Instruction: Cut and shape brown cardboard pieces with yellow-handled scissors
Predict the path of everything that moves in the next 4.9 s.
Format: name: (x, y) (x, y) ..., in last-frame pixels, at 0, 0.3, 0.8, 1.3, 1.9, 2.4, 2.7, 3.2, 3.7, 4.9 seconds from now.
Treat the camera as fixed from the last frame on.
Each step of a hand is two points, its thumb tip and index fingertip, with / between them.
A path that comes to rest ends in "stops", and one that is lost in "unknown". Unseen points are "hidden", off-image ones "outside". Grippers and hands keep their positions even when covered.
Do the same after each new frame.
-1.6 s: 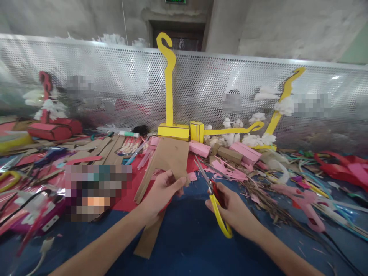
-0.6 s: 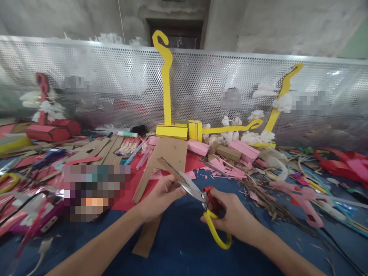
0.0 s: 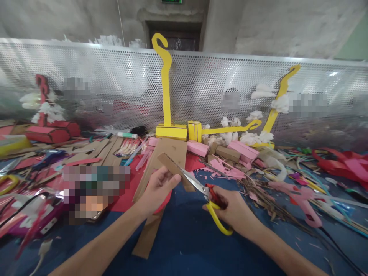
yellow and red handled scissors: (209, 197) (208, 198) (206, 205) (206, 200) (204, 206) stops
short brown cardboard strip: (175, 171) (178, 176) (182, 183) (180, 177) (184, 187) (185, 187) (185, 186) (185, 187) (188, 193) (188, 195)
left hand: (180, 176)/(183, 170) (182, 180)/(184, 177) (187, 189)/(188, 187) (183, 183)/(185, 179) (186, 189)/(188, 189) (184, 189)/(188, 187) (185, 188)/(190, 186) (187, 192)/(190, 191) (189, 194)/(191, 192) (191, 197)/(192, 194)
right hand: (203, 207)/(215, 206) (204, 212)/(212, 203) (202, 219)/(211, 211) (202, 210)/(213, 206) (205, 219)/(210, 212) (207, 220)/(210, 213) (208, 212)/(213, 211) (203, 224)/(204, 204) (200, 219)/(211, 213) (201, 218)/(212, 213)

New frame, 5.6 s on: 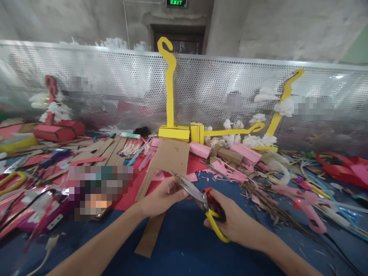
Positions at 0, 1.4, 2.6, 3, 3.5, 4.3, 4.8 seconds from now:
yellow and red handled scissors: (208, 205) (213, 191) (209, 201) stops
short brown cardboard strip: (189, 192) (180, 174) (177, 171) (176, 170) (177, 171) (181, 175) (181, 176)
left hand: (191, 193)/(193, 190) (178, 167)/(180, 170) (179, 171)/(181, 167) (179, 171)/(181, 167) (179, 171)/(181, 167) (183, 177)/(186, 174) (182, 177)/(185, 172)
right hand: (206, 221)/(211, 210) (209, 198)/(213, 194) (209, 211)/(214, 207) (212, 212)/(214, 208) (209, 208)/(215, 206) (204, 216)/(213, 205) (203, 213)/(213, 206)

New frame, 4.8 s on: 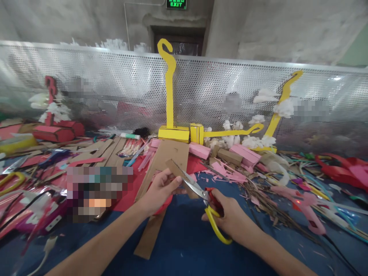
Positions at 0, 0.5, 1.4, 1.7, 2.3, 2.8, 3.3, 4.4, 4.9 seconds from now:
yellow and red handled scissors: (208, 202) (209, 201) (219, 191) (218, 192) (215, 193) (214, 193) (212, 198) (212, 197) (211, 203)
short brown cardboard strip: (181, 177) (182, 178) (172, 178) (177, 162) (179, 173) (180, 175) (176, 196) (171, 166) (174, 162)
left hand: (182, 178)/(185, 173) (182, 179)/(184, 176) (172, 165)/(172, 166) (173, 167)/(166, 159) (184, 176)/(173, 177) (185, 178)/(176, 180) (182, 174)/(181, 179) (183, 176)/(182, 176) (184, 178)/(184, 178)
right hand: (202, 214)/(212, 207) (204, 213)/(216, 209) (210, 195)/(214, 189) (209, 196)/(212, 191) (208, 199)/(213, 194) (208, 198)/(213, 194) (206, 204)/(213, 200) (207, 204)/(214, 200) (206, 210)/(212, 207)

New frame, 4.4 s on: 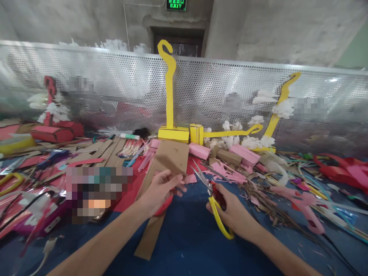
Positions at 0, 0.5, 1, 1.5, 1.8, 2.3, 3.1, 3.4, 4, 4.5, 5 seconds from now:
yellow and red handled scissors: (212, 197) (211, 203) (206, 209) (207, 205) (207, 204) (210, 198) (213, 195) (210, 196) (210, 198) (210, 197) (206, 206)
short brown cardboard strip: (171, 166) (174, 162) (179, 166) (176, 164) (174, 164) (175, 165) (178, 172) (178, 172) (177, 171) (177, 172) (185, 180)
left hand: (183, 176)/(182, 176) (184, 178)/(184, 179) (186, 186)/(184, 189) (185, 182)/(185, 185) (185, 182)/(184, 183) (186, 182)/(186, 182) (184, 174)/(182, 171) (184, 175)/(182, 170) (183, 174)/(181, 167) (180, 172)/(178, 174) (187, 185)/(185, 187)
right hand: (207, 204)/(214, 200) (206, 210)/(213, 207) (204, 219)/(208, 211) (202, 217)/(212, 212) (201, 214)/(212, 212) (203, 206)/(217, 207) (207, 200)/(214, 202) (207, 204)/(214, 198) (206, 206)/(213, 200) (205, 205)/(215, 202) (205, 218)/(213, 214)

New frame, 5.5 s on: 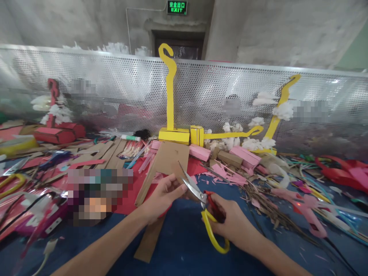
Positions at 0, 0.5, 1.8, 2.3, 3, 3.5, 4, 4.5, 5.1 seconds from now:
short brown cardboard strip: (184, 180) (185, 182) (188, 191) (189, 193) (190, 192) (189, 191) (186, 191) (189, 198) (190, 197)
left hand: (188, 186)/(187, 187) (184, 178)/(184, 171) (187, 182)/(186, 177) (188, 186)/(187, 183) (188, 185)/(188, 180) (187, 184)/(186, 179) (185, 182)/(185, 177) (188, 186)/(191, 175) (188, 186)/(192, 176)
right hand: (206, 220)/(211, 213) (207, 215)/(209, 209) (204, 214)/(207, 210) (198, 228)/(205, 200) (197, 217)/(211, 210) (200, 214)/(210, 204) (204, 225)/(203, 211) (202, 227)/(203, 213) (206, 215)/(210, 215)

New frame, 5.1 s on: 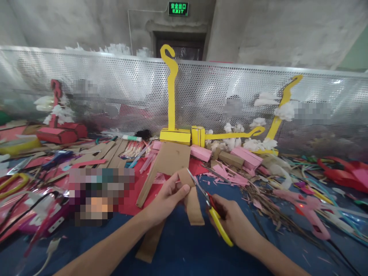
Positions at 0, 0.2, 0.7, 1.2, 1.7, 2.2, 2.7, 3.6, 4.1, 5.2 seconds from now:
yellow and red handled scissors: (210, 207) (210, 203) (205, 206) (206, 204) (206, 208) (206, 208) (207, 207) (207, 208) (209, 206) (213, 195)
short brown cardboard strip: (191, 198) (191, 195) (190, 195) (189, 192) (190, 192) (189, 192) (190, 192) (192, 195) (193, 194) (180, 189)
left hand: (190, 186)/(193, 177) (188, 184)/(191, 175) (188, 185)/(192, 174) (187, 184)/(191, 176) (187, 186)/(191, 180) (187, 184)/(191, 182) (188, 184)/(191, 180) (189, 187)/(192, 185) (188, 186)/(192, 184) (181, 174)/(190, 174)
right hand: (207, 215)/(211, 216) (205, 213)/(213, 211) (205, 220)/(206, 212) (204, 217)/(210, 212) (203, 225)/(206, 212) (206, 220)/(209, 214) (209, 217)/(212, 214) (205, 220)/(207, 213) (207, 215)/(210, 213) (208, 201)/(210, 196)

